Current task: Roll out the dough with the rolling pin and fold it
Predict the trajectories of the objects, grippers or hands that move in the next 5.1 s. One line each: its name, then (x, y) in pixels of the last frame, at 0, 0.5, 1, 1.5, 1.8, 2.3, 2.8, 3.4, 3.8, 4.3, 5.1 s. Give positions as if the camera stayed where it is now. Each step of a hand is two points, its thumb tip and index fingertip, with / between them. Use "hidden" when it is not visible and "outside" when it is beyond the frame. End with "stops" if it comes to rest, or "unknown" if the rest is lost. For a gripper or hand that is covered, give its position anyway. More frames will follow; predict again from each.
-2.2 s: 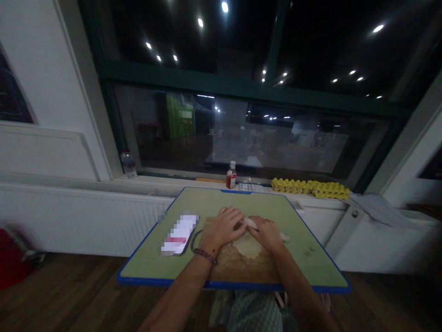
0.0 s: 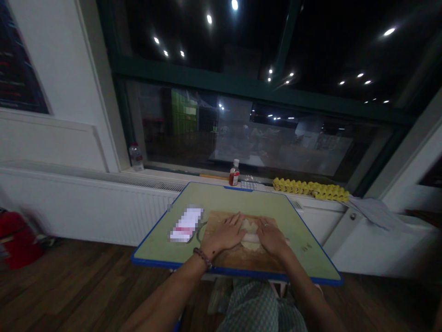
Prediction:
wooden rolling pin: (257, 239) (257, 244) (257, 234) (256, 230) stops
left hand: (245, 230)/(243, 217) (248, 234)/(251, 221) (246, 217)/(242, 205) (244, 207)/(245, 202) (245, 206)/(246, 204) (242, 210)/(242, 210) stops
right hand: (259, 228)/(258, 221) (258, 234)/(255, 223) (251, 218)/(253, 211) (260, 209)/(261, 206) (262, 207)/(268, 203) (260, 210)/(265, 209) (255, 211)/(256, 213) (251, 211)/(250, 214) stops

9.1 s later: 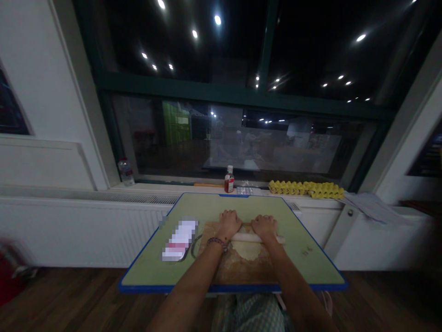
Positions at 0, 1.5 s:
left hand: (239, 220)/(237, 220) (248, 258)/(244, 236)
right hand: (254, 221)/(257, 222) (254, 250)/(249, 236)

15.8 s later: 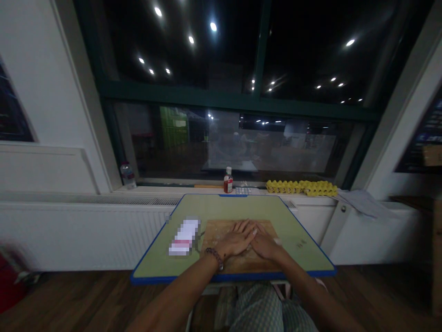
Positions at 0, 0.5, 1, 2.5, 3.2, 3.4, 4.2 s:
wooden rolling pin: (249, 243) (249, 238) (249, 235) stops
left hand: (254, 233)/(255, 226) (251, 225)/(251, 220) (243, 215)/(239, 213) (239, 209)/(236, 214) stops

